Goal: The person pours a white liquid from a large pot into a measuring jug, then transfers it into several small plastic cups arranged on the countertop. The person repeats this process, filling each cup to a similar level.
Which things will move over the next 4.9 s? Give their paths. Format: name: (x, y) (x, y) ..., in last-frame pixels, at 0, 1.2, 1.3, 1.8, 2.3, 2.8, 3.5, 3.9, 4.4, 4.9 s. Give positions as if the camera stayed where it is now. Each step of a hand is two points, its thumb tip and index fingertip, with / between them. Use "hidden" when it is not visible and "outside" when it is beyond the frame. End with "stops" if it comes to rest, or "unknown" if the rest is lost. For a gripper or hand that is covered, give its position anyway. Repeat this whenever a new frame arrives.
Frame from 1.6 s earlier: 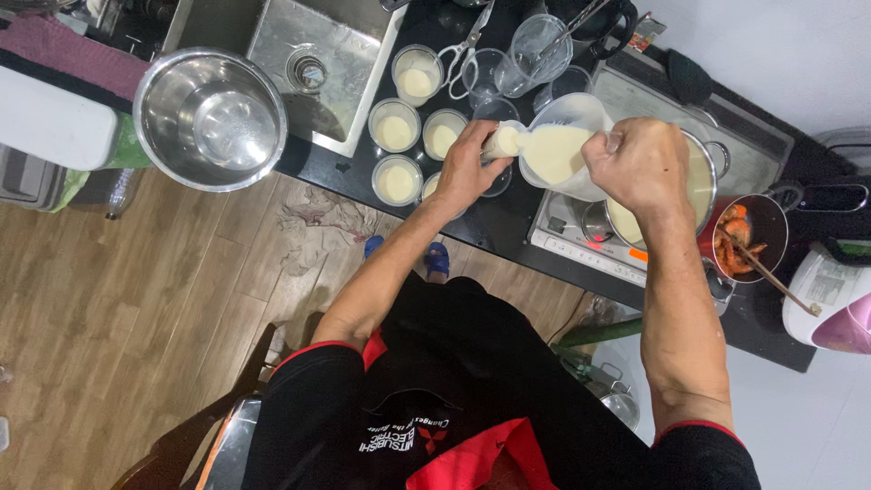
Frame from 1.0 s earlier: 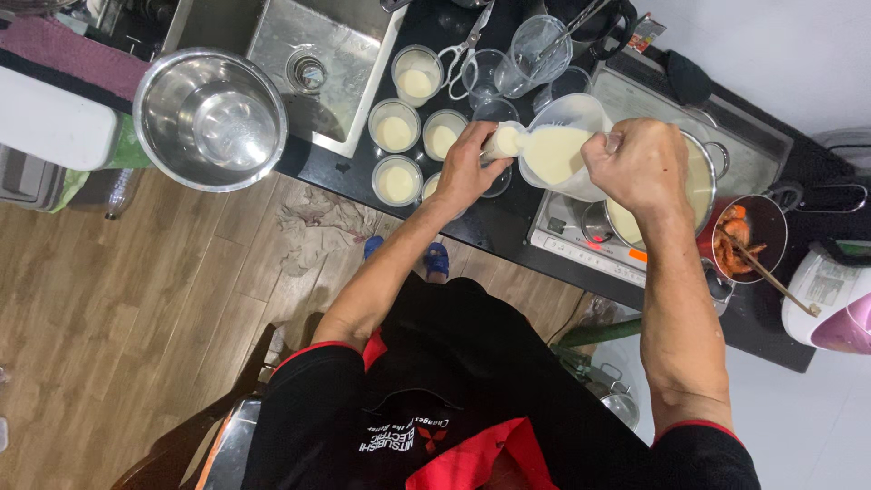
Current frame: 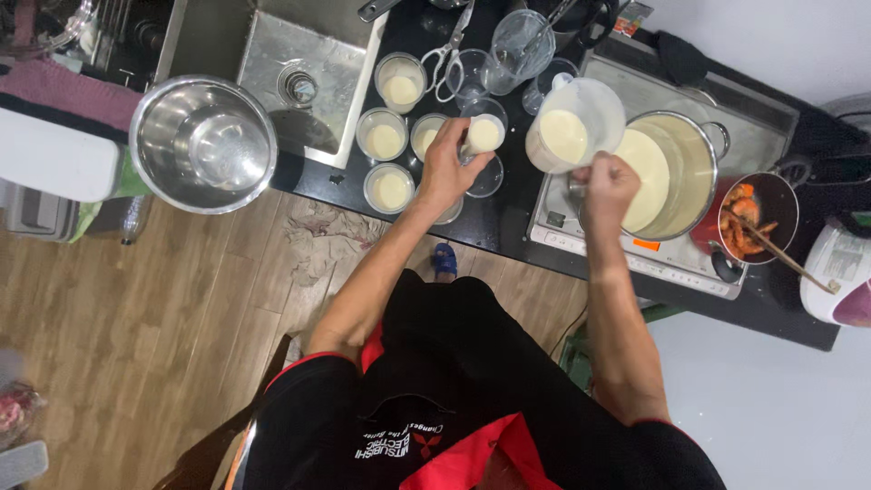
translucent plastic measuring jug: (574, 125) (547, 141) stops
small narrow plastic measuring cylinder: (480, 136) (514, 185) (516, 186) (528, 190) (529, 193) (536, 194) (537, 181) (529, 184) stops
clear plastic cup: (485, 176) (485, 176) (485, 176) (485, 176) (478, 175) (491, 174) (531, 147) (516, 148) (508, 146) (506, 146)
left hand: (490, 152)/(475, 124) (512, 200)/(505, 170) (513, 202)/(509, 172) (493, 211)/(474, 169) (468, 213)/(470, 204) (476, 210)/(479, 202) (489, 193)/(497, 184) (485, 201)/(489, 192) stops
right hand: (598, 157)/(582, 173) (510, 202)/(534, 170) (507, 198)/(527, 169) (520, 199)/(538, 179) (521, 201)/(540, 180) (525, 204)/(544, 184) (527, 193)/(543, 168) (521, 197)/(534, 173) stops

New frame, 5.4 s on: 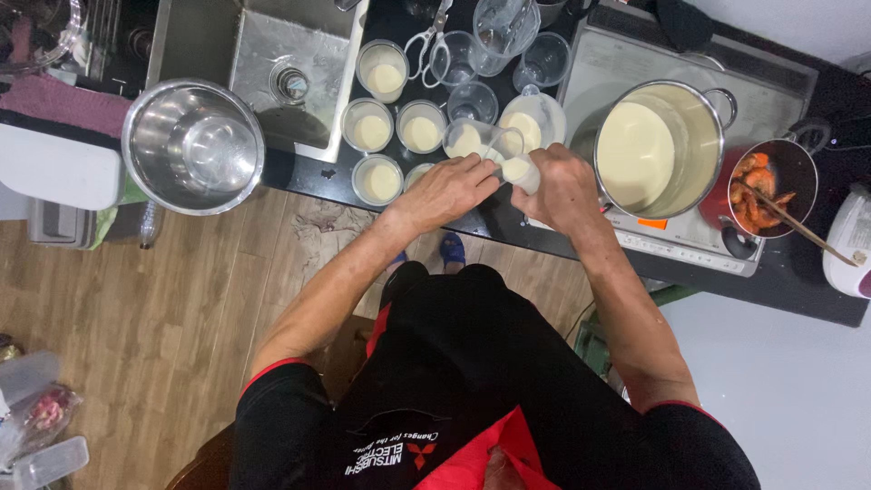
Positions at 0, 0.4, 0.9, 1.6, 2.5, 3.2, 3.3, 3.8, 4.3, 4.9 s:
small narrow plastic measuring cylinder: (521, 173) (520, 171) (520, 170) (521, 167) (514, 162) (536, 165) (542, 164) (544, 171) (544, 170) (488, 168)
clear plastic cup: (482, 142) (483, 141) (483, 142) (485, 145) (488, 157) (485, 162) (486, 165) (487, 181) stops
left hand: (478, 195)/(487, 184) (479, 196)/(487, 183) (479, 197)/(488, 184) (481, 197)/(488, 186) (485, 195)/(496, 184) (479, 192)/(481, 185) (479, 195)/(481, 190) (482, 207)/(484, 200) (490, 218)/(491, 195) (498, 183)/(480, 150)
right hand: (519, 187)/(530, 161) (520, 190)/(530, 163) (518, 189)/(532, 162) (521, 187)/(536, 160) (532, 176)/(533, 162) (522, 185)/(536, 151) (528, 185)/(540, 153) (527, 187)/(540, 154) (529, 184)/(544, 151) (536, 175)/(559, 151)

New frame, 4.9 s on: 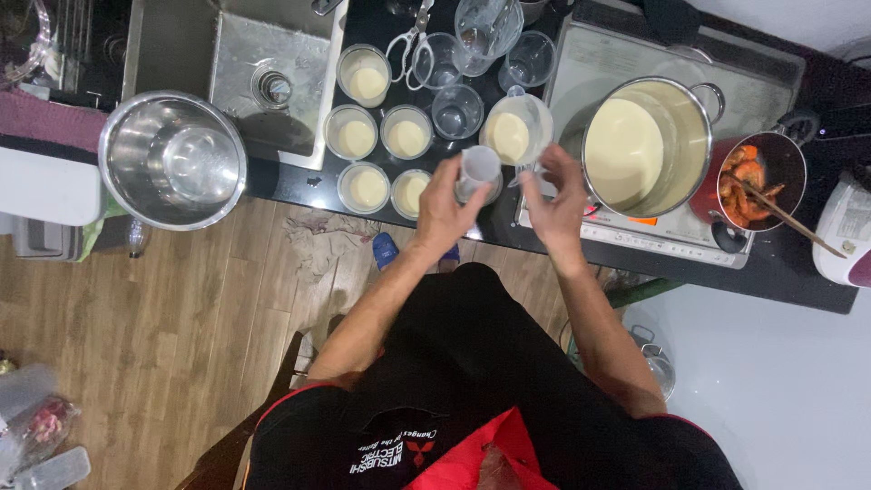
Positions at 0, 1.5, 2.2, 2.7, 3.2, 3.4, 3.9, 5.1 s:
translucent plastic measuring jug: (517, 131) (531, 141) (508, 143) (504, 142) (502, 141) stops
small narrow plastic measuring cylinder: (476, 170) (450, 143) stops
left hand: (486, 186)/(467, 153) (451, 162)/(442, 128) stops
right hand: (525, 175)/(547, 151) (573, 141)/(581, 166) (543, 128)/(563, 146) (531, 125)/(552, 132) (531, 126)/(549, 125) stops

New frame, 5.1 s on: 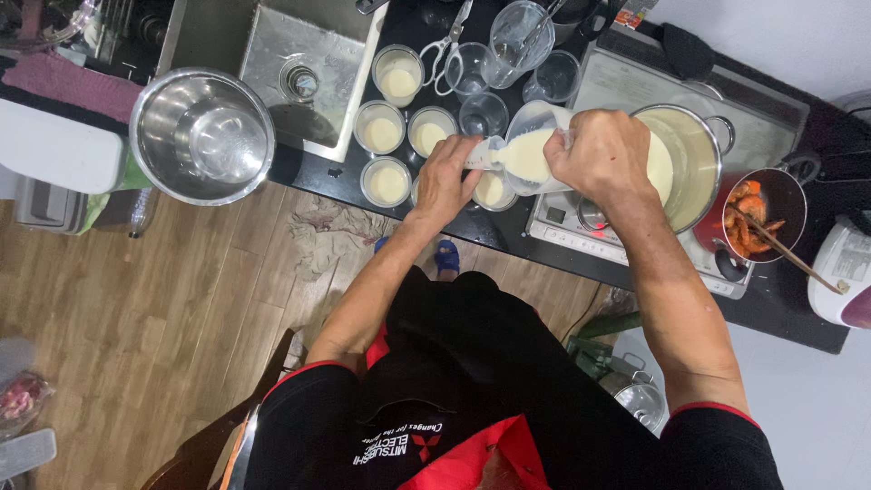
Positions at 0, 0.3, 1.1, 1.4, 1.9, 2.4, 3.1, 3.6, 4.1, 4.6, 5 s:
translucent plastic measuring jug: (538, 147) (539, 147) (535, 145) (534, 145) (532, 145) (531, 144) (531, 142) (530, 142) (538, 142) (562, 131) (545, 143)
right hand: (557, 138)/(574, 141) (557, 137)/(575, 141) (560, 133)/(581, 135) (561, 132)/(583, 134) (561, 130)/(584, 134) (560, 130)/(582, 131) (562, 128)/(582, 132) (561, 126)/(584, 130) (580, 130)/(596, 139) (594, 154)/(581, 169) (561, 170)/(551, 178)

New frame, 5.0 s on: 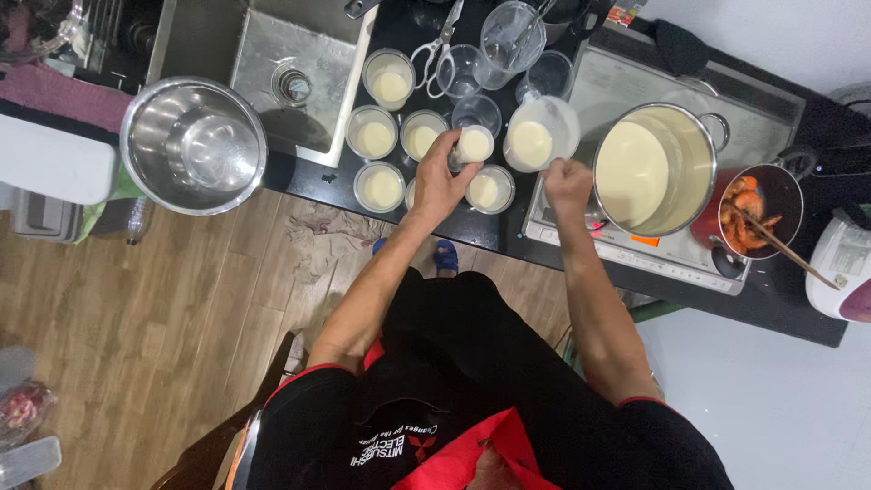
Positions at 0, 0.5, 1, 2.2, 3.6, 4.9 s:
small narrow plastic measuring cylinder: (472, 146) (490, 155) (504, 157) (544, 155) (532, 156) (529, 160)
clear plastic cup: (476, 116) (476, 116) (476, 116) (463, 121) (493, 129) (487, 135)
left hand: (480, 162)/(463, 131) (496, 171)/(481, 140) (506, 178)/(494, 143) (458, 155)/(461, 149) (480, 156)/(486, 144) (483, 165)/(494, 153)
right hand: (558, 161)/(548, 169) (545, 167)/(538, 177) (501, 182)/(525, 144) (526, 168)/(544, 147) (521, 172)/(535, 145) (523, 175)/(533, 151)

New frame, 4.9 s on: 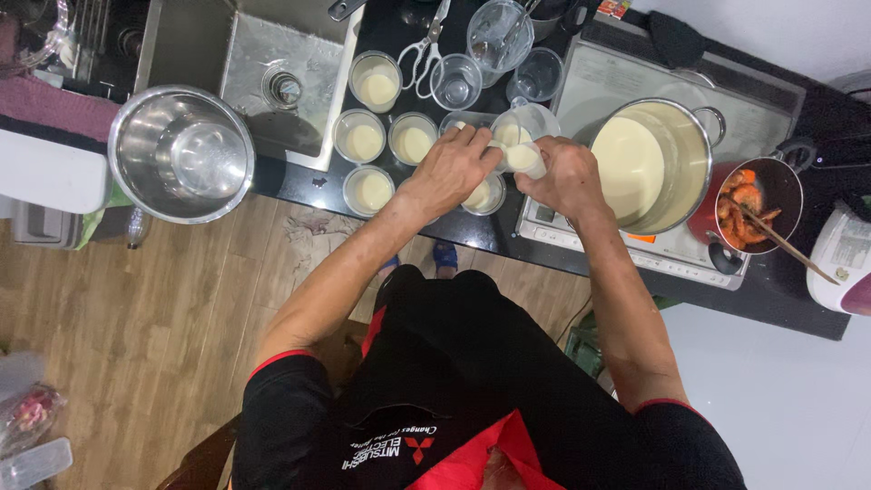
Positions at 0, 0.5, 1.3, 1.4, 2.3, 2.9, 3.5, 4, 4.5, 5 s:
small narrow plastic measuring cylinder: (525, 159) (525, 159) (523, 158) (522, 157) (520, 155) (518, 155) (514, 155) (509, 148) (503, 131) (464, 122)
clear plastic cup: (480, 136) (480, 138) (478, 138) (477, 138) (480, 139) (479, 140) (481, 139) (478, 136) (455, 131) (334, 142)
left hand: (478, 166)/(488, 154) (480, 166)/(488, 156) (479, 167)/(486, 156) (479, 167)/(486, 156) (479, 168)/(487, 153) (479, 168)/(487, 155) (479, 168)/(486, 155) (480, 165)/(483, 154) (456, 167)/(444, 147) (346, 177)/(321, 166)
right hand: (520, 175)/(530, 151) (520, 173)/(531, 151) (519, 172)/(532, 146) (520, 172)/(531, 146) (520, 173)/(532, 143) (517, 172)/(529, 143) (519, 173)/(528, 142) (517, 171)/(523, 139) (491, 156)/(502, 113) (449, 149)/(451, 108)

